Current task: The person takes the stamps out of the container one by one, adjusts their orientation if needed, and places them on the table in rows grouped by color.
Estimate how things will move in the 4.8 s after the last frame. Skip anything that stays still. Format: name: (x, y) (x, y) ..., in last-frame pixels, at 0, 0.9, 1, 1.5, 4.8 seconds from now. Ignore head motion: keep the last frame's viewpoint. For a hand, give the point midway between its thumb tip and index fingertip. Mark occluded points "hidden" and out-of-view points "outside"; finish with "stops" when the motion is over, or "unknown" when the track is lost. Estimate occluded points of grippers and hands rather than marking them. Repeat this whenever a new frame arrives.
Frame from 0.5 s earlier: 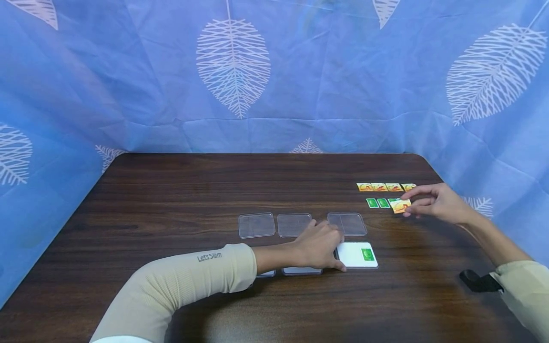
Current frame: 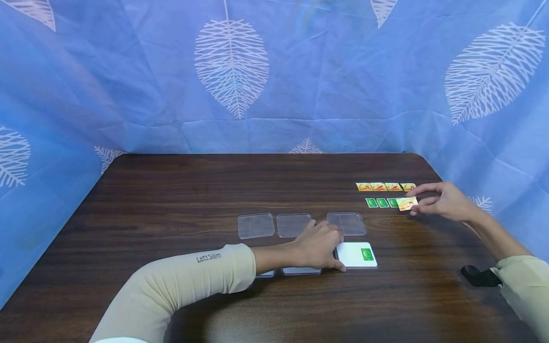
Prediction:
yellow-orange stamp: (407, 203) (417, 199) (419, 197) (425, 195) (425, 188)
right hand: (417, 202) (428, 198) (429, 198) (434, 194) (434, 185)

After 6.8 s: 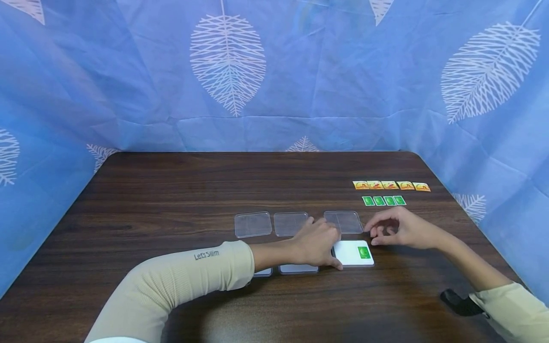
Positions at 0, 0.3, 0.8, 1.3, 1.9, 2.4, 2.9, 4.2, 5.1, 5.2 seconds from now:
green stamp: (364, 252) (364, 252) (364, 252) (364, 252) (365, 251) (365, 253) (367, 250) (372, 240) (388, 230) (390, 229)
right hand: (375, 237) (372, 243) (367, 249) (367, 251) (367, 250) (368, 249) (371, 246) (377, 241) (396, 230) (397, 230)

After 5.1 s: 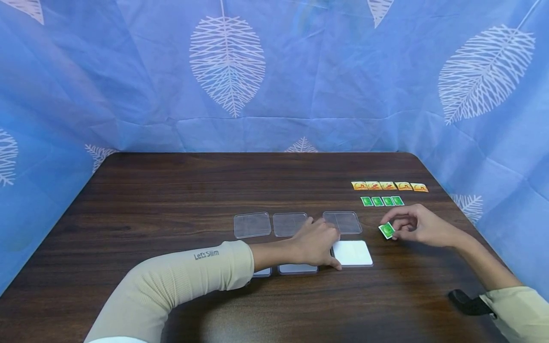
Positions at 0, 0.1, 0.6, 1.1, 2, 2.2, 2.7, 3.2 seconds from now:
green stamp: (387, 231) (388, 230) (398, 223) (409, 217) (415, 205) (413, 203) (411, 201) (410, 201)
right hand: (394, 231) (396, 230) (406, 224) (418, 216) (423, 202) (421, 201) (418, 200) (417, 199)

